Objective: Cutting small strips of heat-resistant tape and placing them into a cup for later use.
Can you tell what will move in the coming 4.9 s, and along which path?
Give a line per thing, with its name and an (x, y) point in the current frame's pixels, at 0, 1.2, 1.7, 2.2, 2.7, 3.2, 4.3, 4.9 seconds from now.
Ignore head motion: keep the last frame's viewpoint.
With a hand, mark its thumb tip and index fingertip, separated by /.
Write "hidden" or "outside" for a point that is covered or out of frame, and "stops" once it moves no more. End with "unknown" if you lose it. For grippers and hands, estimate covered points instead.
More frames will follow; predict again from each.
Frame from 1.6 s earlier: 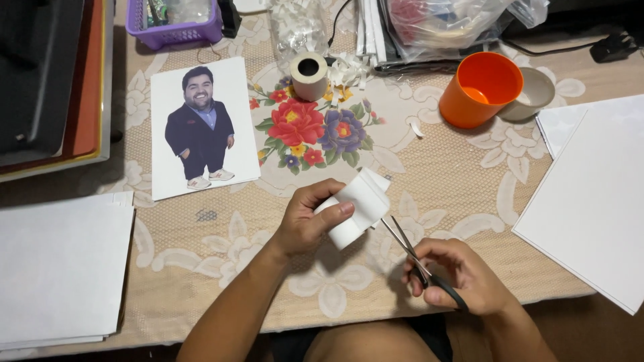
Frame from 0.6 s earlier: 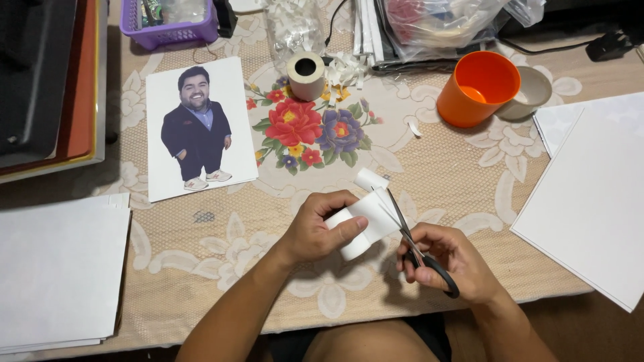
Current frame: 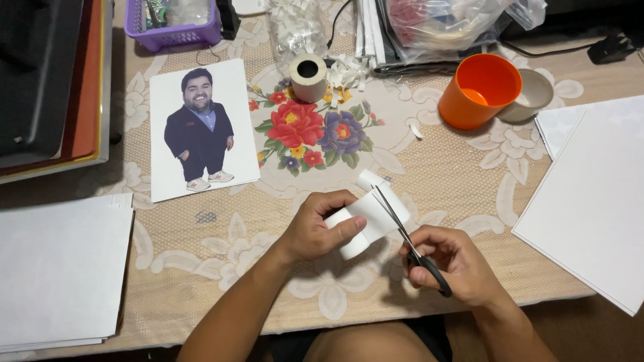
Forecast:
black-handled scissors: (414, 251) (412, 213) (445, 192) (433, 228) (407, 257) (418, 254) (404, 247) (398, 243)
white tape roll: (348, 233) (355, 242) (354, 234) (336, 213) (342, 224) (338, 216) (344, 228) (341, 226)
left hand: (364, 222)/(364, 219) (375, 230)/(378, 226) (371, 227)/(371, 224) (347, 196)/(352, 192) (355, 209)/(362, 206) (348, 199)/(354, 197) (362, 213)/(366, 211) (360, 210)/(363, 210)
right hand: (410, 274)/(403, 258) (387, 238)/(397, 212) (413, 207)/(437, 185) (422, 248)/(419, 228) (409, 284)/(394, 265) (422, 282)/(401, 256) (394, 272)/(392, 253) (388, 268)/(389, 252)

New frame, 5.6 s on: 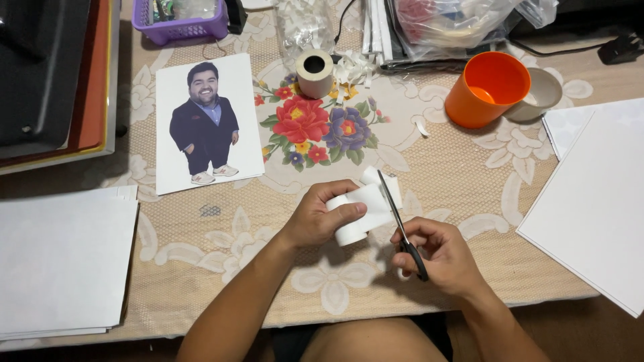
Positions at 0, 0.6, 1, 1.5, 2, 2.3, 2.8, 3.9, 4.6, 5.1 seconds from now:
black-handled scissors: (404, 238) (431, 195) (458, 194) (426, 262) (405, 252) (405, 250) (404, 252) (412, 220) (451, 197) (427, 259)
white tape roll: (345, 221) (356, 228) (355, 222) (342, 208) (351, 224) (352, 227) (352, 226) (360, 230) (356, 223) (342, 208)
left hand: (364, 207)/(368, 206) (378, 235)/(377, 225) (374, 210)/(378, 207) (356, 192)/(361, 190) (370, 210)/(373, 208) (372, 214)/(375, 210) (371, 213)/(375, 210) (379, 221)/(383, 218) (379, 218)/(382, 205) (359, 192)/(364, 189)
right hand: (393, 260)/(395, 244) (400, 215)/(419, 195) (422, 204)/(445, 186) (413, 283)/(413, 264) (400, 277)/(390, 259) (395, 274)/(391, 257) (393, 276)/(395, 261) (387, 238)/(399, 217) (415, 209)/(439, 193) (415, 280)/(413, 260)

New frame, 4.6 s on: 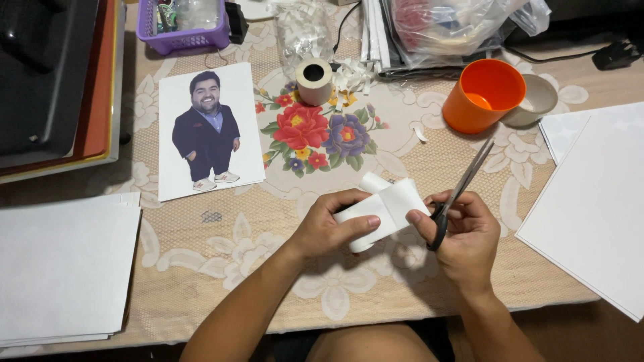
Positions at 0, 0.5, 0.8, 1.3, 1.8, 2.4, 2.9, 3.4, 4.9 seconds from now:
black-handled scissors: (449, 203) (426, 264) (410, 266) (401, 250) (399, 247) (395, 248) (423, 232) (497, 232) (499, 112)
white tape roll: (355, 229) (341, 214) (349, 222) (350, 226) (350, 225) (348, 224) (346, 213) (378, 123) (421, 99)
curled white tape piece: (407, 194) (407, 194) (407, 194) (407, 194) (407, 194) (407, 194) (407, 194) (407, 194) (416, 185)
left hand: (378, 224)/(380, 211) (358, 198)/(363, 196) (370, 212)/(373, 208) (370, 215)/(371, 217) (369, 214)/(372, 213) (368, 214)/(373, 211) (366, 207)/(360, 199) (403, 125)/(388, 117) (416, 192)/(423, 174)
right hand: (413, 215)/(437, 199) (413, 285)/(411, 266) (403, 289)/(397, 272) (395, 274)/(388, 258) (394, 273)/(390, 257) (384, 275)/(387, 259) (405, 249)/(408, 234) (469, 240)/(483, 227) (488, 127)/(536, 88)

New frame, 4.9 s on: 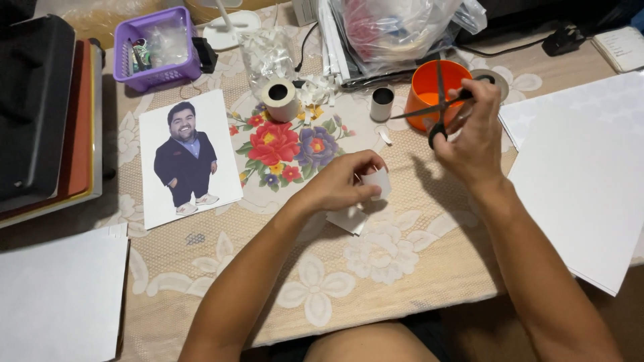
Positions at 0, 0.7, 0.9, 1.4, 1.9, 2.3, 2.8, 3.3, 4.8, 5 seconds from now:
black-handled scissors: (443, 107) (329, 191) (301, 208) (322, 201) (310, 216) (312, 214) (312, 217) (310, 213) (310, 219) (310, 219)
orange plastic cup: (437, 95) (314, 167) (285, 185) stops
curled white tape piece: (376, 184) (237, 165) (231, 161) (253, 170) (276, 182) (277, 184) (279, 184) (269, 188) (279, 186) (279, 184)
left hand: (377, 191)/(383, 173) (239, 171)/(231, 155) (233, 167)/(224, 155) (252, 175)/(245, 168) (272, 185)/(268, 172) (276, 185)/(271, 172) (277, 186)/(272, 175) (273, 189)/(267, 178) (284, 189)/(278, 175) (283, 190)/(277, 174)
right hand: (437, 121)/(468, 82) (339, 191)/(330, 163) (312, 210)/(294, 185) (307, 227)/(312, 206) (296, 245)/(301, 227) (296, 240)/(301, 225) (298, 239)/(303, 227) (294, 234)/(300, 228) (295, 244)/(302, 233) (295, 244)/(302, 233)

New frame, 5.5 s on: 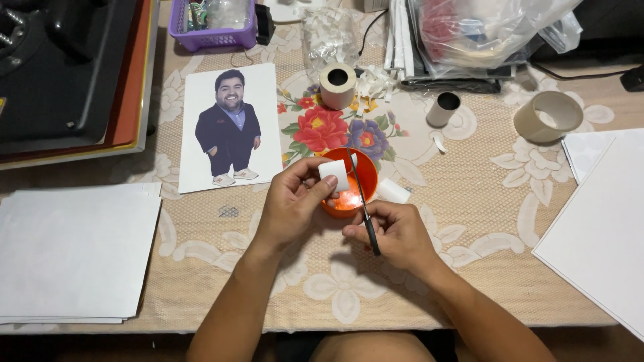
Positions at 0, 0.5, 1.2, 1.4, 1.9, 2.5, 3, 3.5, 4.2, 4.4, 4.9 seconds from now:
black-handled scissors: (365, 213) (362, 219) (362, 217) (362, 215) (363, 224) (362, 225) (361, 223) (365, 222) (422, 188) (407, 196) (437, 187)
orange plastic cup: (348, 181) (348, 181) (348, 181) (348, 181) (348, 181) (348, 181) (348, 181) (348, 181) (342, 181) (343, 168) (344, 163)
curled white tape piece: (333, 175) (341, 174) (345, 179) (342, 179) (342, 181) (348, 186) (345, 185) (339, 178) hidden hidden hidden
curled white tape piece: hidden hidden hidden hidden hidden hidden hidden hidden (384, 215) (384, 215) (398, 200)
left hand: (331, 180)/(333, 163) (336, 185)/(335, 165) (342, 188)/(338, 170) (341, 189)/(337, 170) (342, 190)/(337, 173) (345, 194)/(340, 178) (345, 194)/(337, 178) (343, 189)/(330, 174) (352, 225)/(338, 178) (343, 200)/(332, 173) (360, 203)/(357, 187)
right hand: (345, 233)/(353, 226) (340, 244)/(346, 234) (341, 242)/(348, 233) (344, 239)/(351, 232) (340, 250)/(345, 241) (341, 252)/(345, 241) (343, 249)/(351, 242) (344, 245)/(349, 243) (400, 213)/(419, 184) (390, 220)/(410, 190) (417, 199)/(440, 179)

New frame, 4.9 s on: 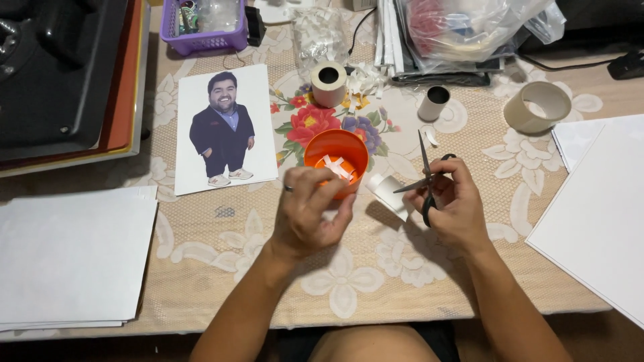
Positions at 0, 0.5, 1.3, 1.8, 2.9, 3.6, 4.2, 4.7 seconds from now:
black-handled scissors: (429, 181) (425, 186) (424, 179) (397, 179) (363, 217) (359, 213) stops
curled white tape piece: (390, 195) (394, 204) (379, 188) (347, 186) (332, 183) (327, 178) (318, 168) (329, 177)
left hand: (352, 199)/(348, 184) (382, 205)/(386, 181) (362, 199)/(378, 206) (360, 201)/(348, 176) (340, 186)/(334, 176) (338, 181)/(332, 171) (320, 171)/(324, 162) (333, 179)/(337, 173)
right hand: (409, 194)/(431, 173) (405, 197)/(426, 174) (395, 192)/(415, 161) (364, 192)/(387, 159) (346, 242)/(351, 231) (338, 234)/(346, 233) (329, 235)/(340, 235) (330, 239)/(340, 237)

